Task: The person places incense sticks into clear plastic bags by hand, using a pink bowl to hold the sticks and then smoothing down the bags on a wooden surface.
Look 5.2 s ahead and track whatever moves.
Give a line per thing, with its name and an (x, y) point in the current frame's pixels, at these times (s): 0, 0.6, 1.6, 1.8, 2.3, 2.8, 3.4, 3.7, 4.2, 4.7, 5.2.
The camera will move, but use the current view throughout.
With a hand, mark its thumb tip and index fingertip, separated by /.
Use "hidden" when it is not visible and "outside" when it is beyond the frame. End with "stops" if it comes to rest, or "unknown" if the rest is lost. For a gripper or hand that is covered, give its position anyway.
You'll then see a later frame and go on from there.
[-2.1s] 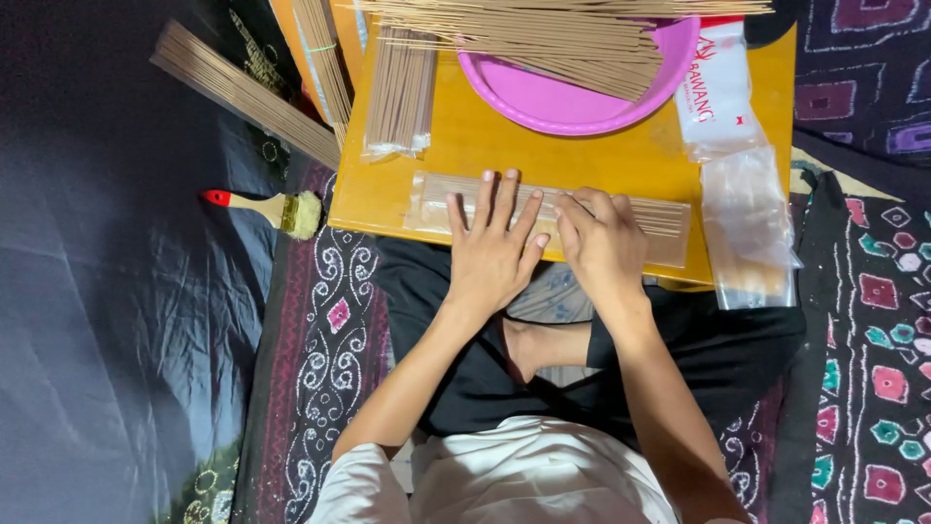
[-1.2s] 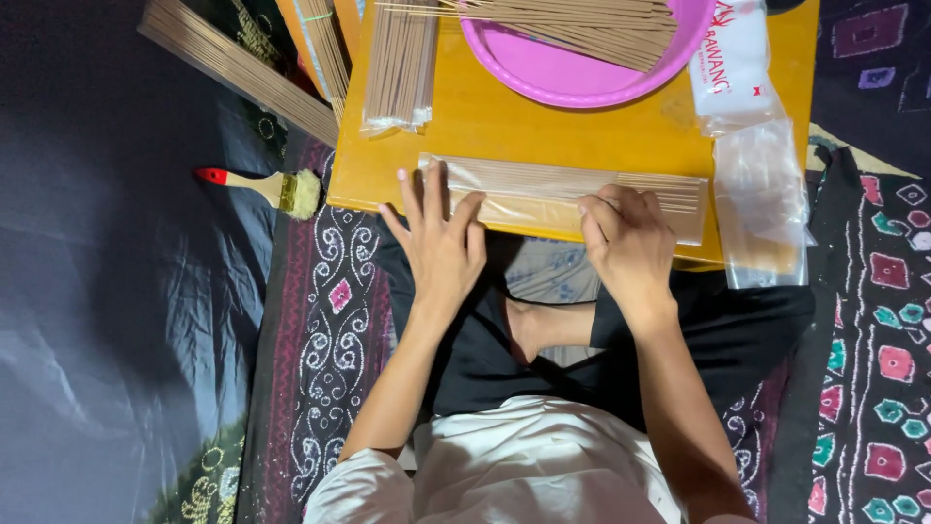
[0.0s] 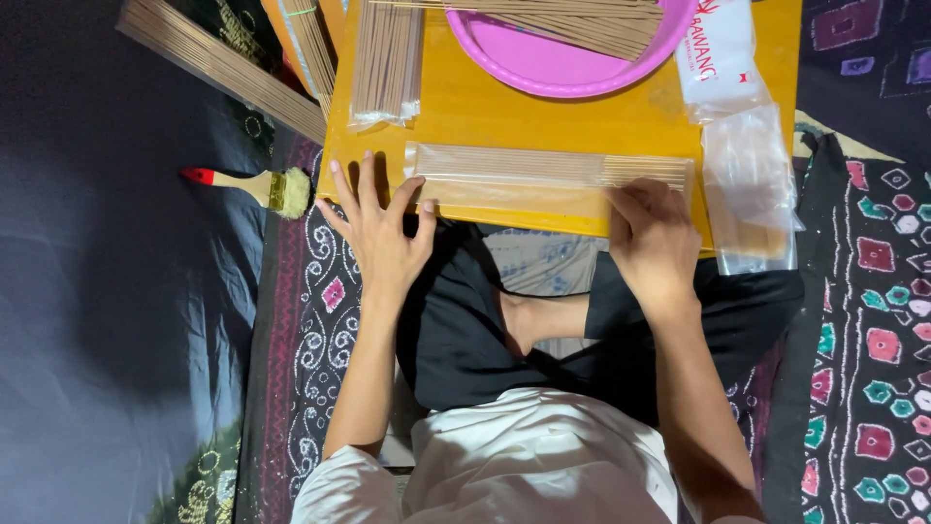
clear plastic bag of incense sticks: (548, 186) (553, 188) (555, 183) (554, 183) (549, 184) (579, 194) stops
single incense stick: hidden hidden hidden hidden hidden hidden hidden hidden outside (576, 162) (554, 222)
left hand: (432, 199)/(424, 181) (497, 207)/(491, 188) (594, 209)/(590, 163) (593, 211)/(588, 164) (589, 212)/(586, 165) (541, 76)/(543, 43) (520, 23)/(517, 18) (531, 13)/(527, 2) (585, 45)/(578, 36) (606, 190)/(599, 190) (572, 232)/(565, 223)
right hand: (623, 205)/(605, 197) (604, 205)/(593, 196) (695, 175)/(722, 133) (688, 178)/(721, 135) (684, 165)/(692, 128) (630, 89)/(619, 77) (604, 62)/(603, 55) (604, 68)/(601, 63) (630, 146)/(621, 136) (622, 237)/(600, 227) (635, 233)/(623, 216)

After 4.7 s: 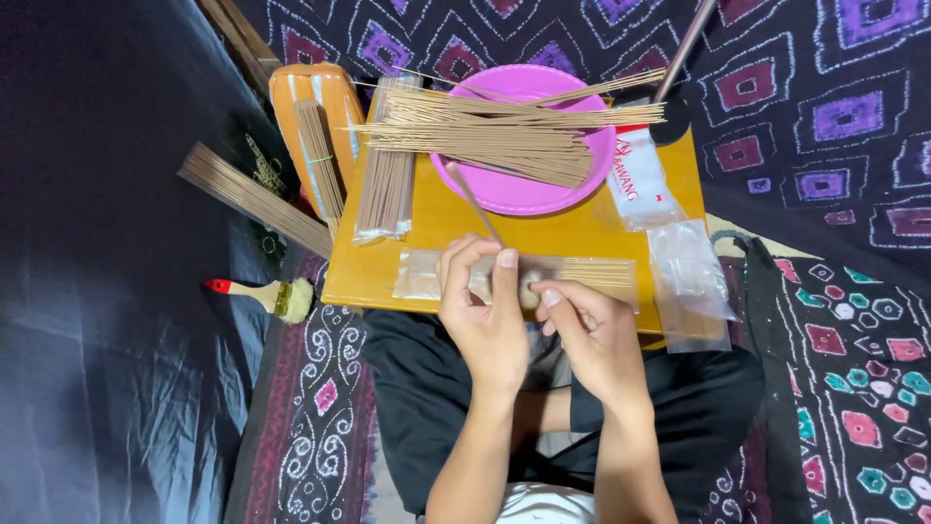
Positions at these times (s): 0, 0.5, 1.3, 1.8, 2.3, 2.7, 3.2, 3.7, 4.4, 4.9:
single incense stick: (493, 234) (489, 288) (519, 309) (533, 307) (548, 300) (532, 301) (543, 295) (558, 298) (581, 297) (597, 298)
left hand: (509, 248)/(504, 248) (501, 293)/(496, 287) (544, 306)/(551, 301) (544, 302)/(551, 299) (544, 296)/(557, 294) (527, 294)/(543, 296) (523, 289)/(537, 289) (526, 289)/(538, 290) (510, 288)/(523, 291) (517, 287)/(530, 290)
right hand: (550, 296)/(532, 290) (560, 292)/(550, 280) (586, 312)/(580, 303) (584, 312)/(575, 302) (581, 305)/(575, 296) (573, 307)/(569, 294) (573, 300)/(567, 294) (575, 302)/(567, 293) (598, 300)/(587, 296) (596, 297)/(585, 301)

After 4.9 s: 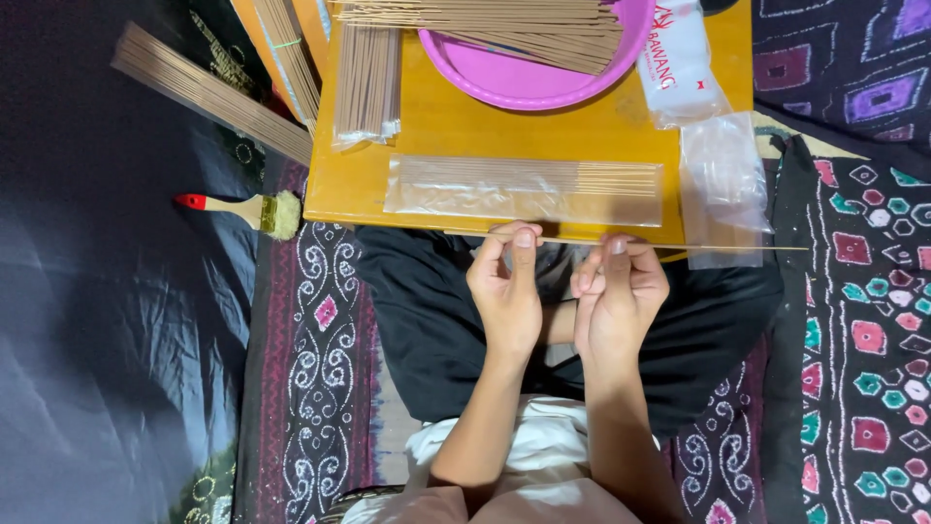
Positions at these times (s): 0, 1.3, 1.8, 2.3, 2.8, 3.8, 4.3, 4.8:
clear plastic bag of incense sticks: (524, 191) (524, 191) (524, 191) (524, 191) (524, 191) (495, 192) stops
single incense stick: (626, 245) (657, 241) (684, 253) (678, 242) (754, 245) (796, 253) (789, 248) (794, 242)
left hand: (529, 230)/(544, 233) (515, 228)/(532, 234) (515, 227)/(540, 246) (507, 227)/(527, 220) (523, 227)/(522, 215) (588, 221)/(589, 202) stops
right hand: (623, 241)/(608, 244) (632, 238)/(615, 236) (611, 243)/(596, 237) (618, 237)/(604, 230) (757, 235)/(737, 232) (806, 240)/(777, 244) (802, 240)/(776, 245) (779, 231)/(753, 236)

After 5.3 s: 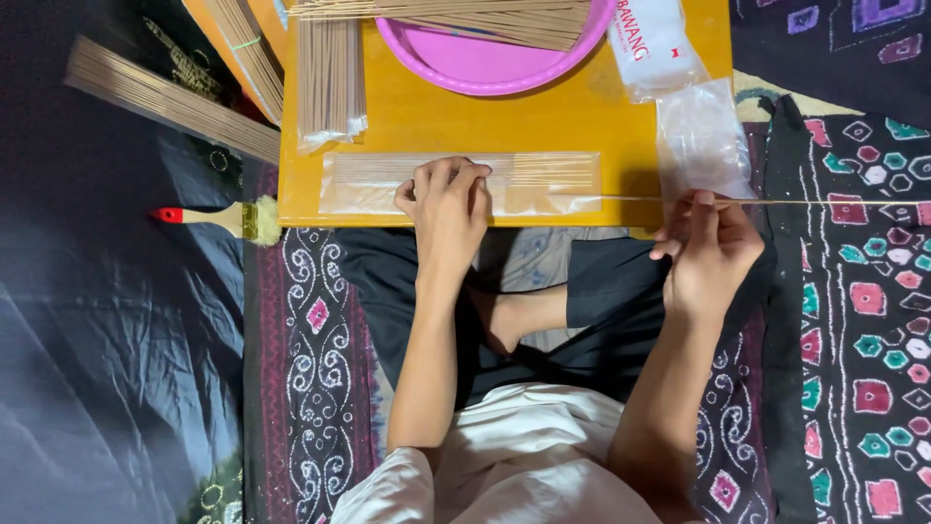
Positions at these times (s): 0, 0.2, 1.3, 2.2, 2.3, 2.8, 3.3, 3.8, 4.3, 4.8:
clear plastic bag of incense sticks: (461, 183) (470, 184) (488, 184) stops
single incense stick: (745, 201) (708, 197) (686, 201) (617, 196) (617, 198) (606, 197) (581, 195) (577, 197) (556, 196) (533, 198)
left hand: (482, 186)/(486, 172) (491, 187)/(496, 181) (516, 196)/(515, 186) (517, 196)/(512, 187) stops
right hand: (708, 194)/(687, 196) (687, 191)/(666, 195) (738, 199)/(713, 200) (705, 194)/(683, 195) (711, 195)/(685, 199) (699, 194)/(674, 199) (697, 190)/(666, 189) (682, 189)/(649, 193) (684, 191)/(654, 191) (668, 190)/(640, 196)

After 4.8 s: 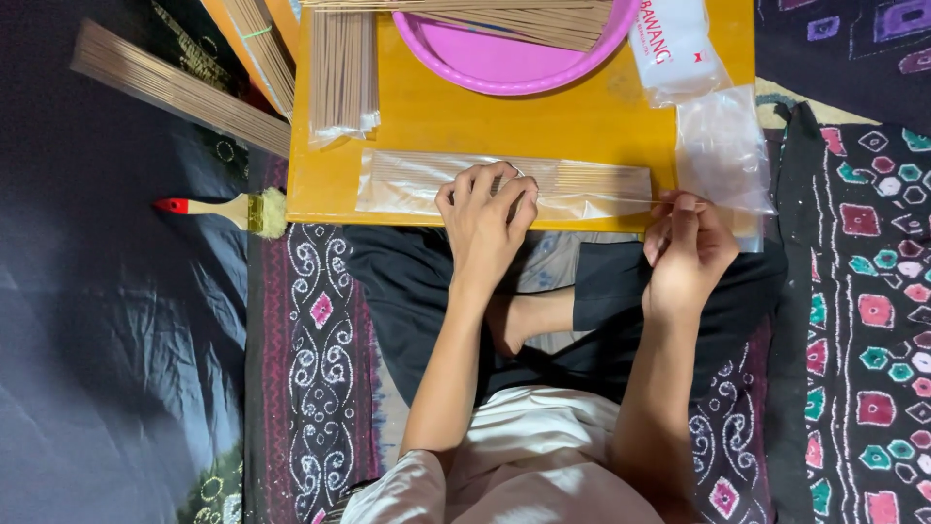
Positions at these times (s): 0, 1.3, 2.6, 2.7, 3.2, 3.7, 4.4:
single incense stick: (553, 198) (511, 196) hidden hidden hidden hidden hidden
left hand: (535, 193)/(533, 192) (528, 189)/(528, 189) (528, 189)/(526, 188) (529, 190)/(527, 188) (529, 190)/(528, 187) (521, 193)/(526, 188) (387, 206)/(389, 207)
right hand: (693, 194)/(663, 199) (657, 201)/(634, 196) (638, 200)/(643, 184) (643, 200)/(648, 185) (550, 212)/(547, 197) (544, 221)/(555, 198) (540, 225)/(551, 197)

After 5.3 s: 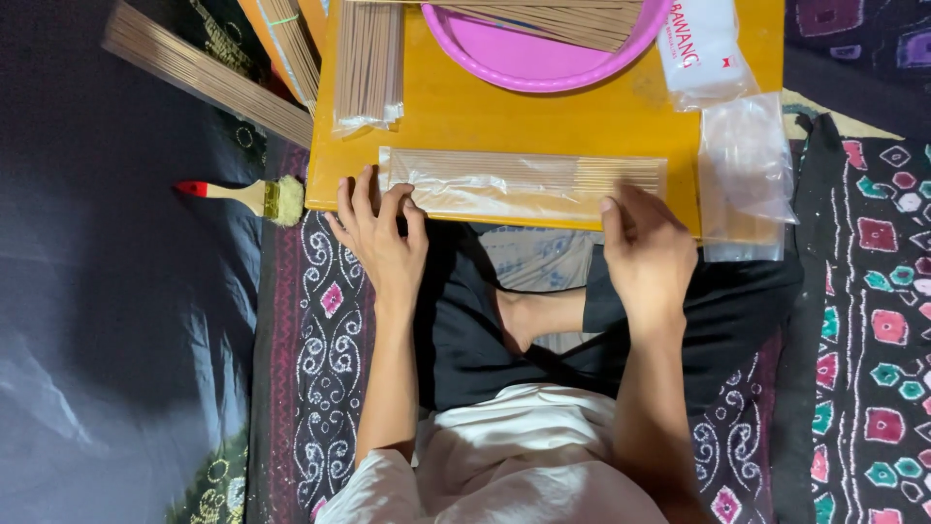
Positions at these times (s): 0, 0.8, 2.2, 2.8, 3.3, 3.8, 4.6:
left hand: (411, 199)/(413, 190) (499, 197)/(486, 157) (453, 188)/(455, 145) (451, 186)/(453, 144) (551, 167)/(531, 127) stops
right hand: (605, 201)/(616, 186) (544, 193)/(555, 156) (576, 187)/(585, 151) (590, 186)/(591, 170) (595, 185)/(597, 180) (659, 170)/(666, 133) (653, 187)/(663, 139)

